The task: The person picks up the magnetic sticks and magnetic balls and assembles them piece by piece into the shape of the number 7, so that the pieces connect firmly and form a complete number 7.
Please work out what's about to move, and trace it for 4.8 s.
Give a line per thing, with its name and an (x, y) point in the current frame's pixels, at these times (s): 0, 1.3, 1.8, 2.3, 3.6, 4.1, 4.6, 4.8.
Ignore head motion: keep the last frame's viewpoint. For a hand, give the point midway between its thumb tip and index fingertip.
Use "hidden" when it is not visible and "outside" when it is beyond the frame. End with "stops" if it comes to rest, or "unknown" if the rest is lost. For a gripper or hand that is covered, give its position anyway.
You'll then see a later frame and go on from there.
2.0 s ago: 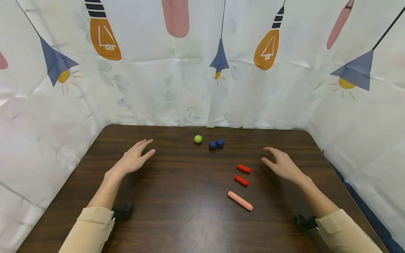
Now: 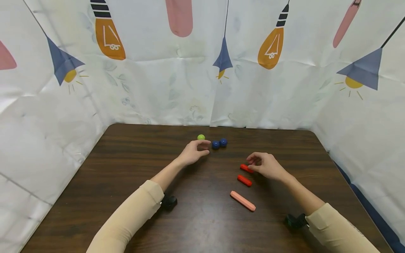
blue magnetic ball: (216, 145) (217, 144) (217, 144) (216, 146) (205, 154) (204, 157) stops
short red magnetic stick: (246, 168) (246, 168) (245, 168) (246, 168) (245, 166) (239, 163) (233, 163) (231, 162)
left hand: (203, 148) (210, 144) (212, 144) (211, 146) (201, 155) (199, 157) stops
right hand: (243, 166) (241, 168) (241, 168) (241, 170) (240, 169) (234, 166) (228, 165) (226, 164)

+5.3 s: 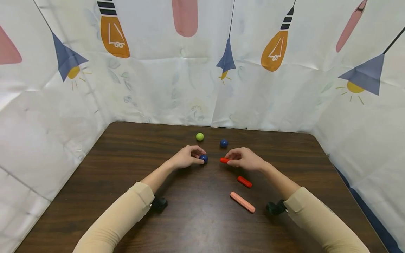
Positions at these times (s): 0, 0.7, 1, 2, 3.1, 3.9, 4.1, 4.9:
short red magnetic stick: (226, 161) (218, 161) (217, 161) stops
right hand: (221, 163) (213, 162) (211, 162) (208, 161) (210, 161) (214, 156) (216, 154) (223, 144)

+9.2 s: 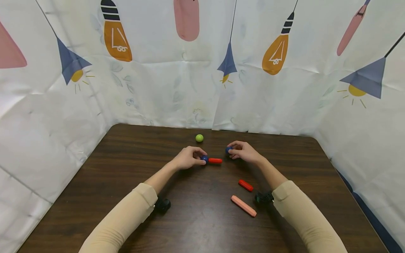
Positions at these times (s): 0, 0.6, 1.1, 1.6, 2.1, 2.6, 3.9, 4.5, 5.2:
blue magnetic ball: (228, 150) (229, 151) (229, 153) (227, 155) (226, 157) stops
right hand: (223, 149) (223, 152) (223, 154) (222, 156) stops

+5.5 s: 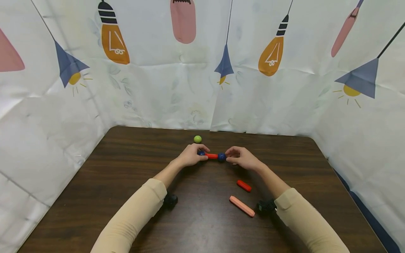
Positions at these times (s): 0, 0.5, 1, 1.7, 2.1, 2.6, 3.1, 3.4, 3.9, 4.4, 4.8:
short red magnetic stick: (244, 186) (244, 186) (244, 186) (244, 186) (244, 186) (244, 186) (243, 185) (243, 184) (242, 181) (235, 179) (228, 180)
right hand: (220, 158) (225, 162) (229, 167) (231, 170) (234, 174) (238, 182) (239, 187) (238, 187) (237, 184) (230, 182) (223, 183)

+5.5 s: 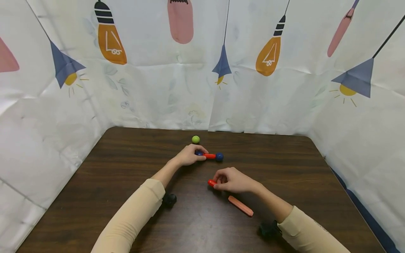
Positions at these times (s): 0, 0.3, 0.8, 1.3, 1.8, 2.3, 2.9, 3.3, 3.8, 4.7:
short red magnetic stick: (213, 184) (209, 187) (208, 189) stops
right hand: (208, 188) (204, 191) (201, 192) (204, 192) (214, 192) (224, 197) (229, 201) (232, 205) stops

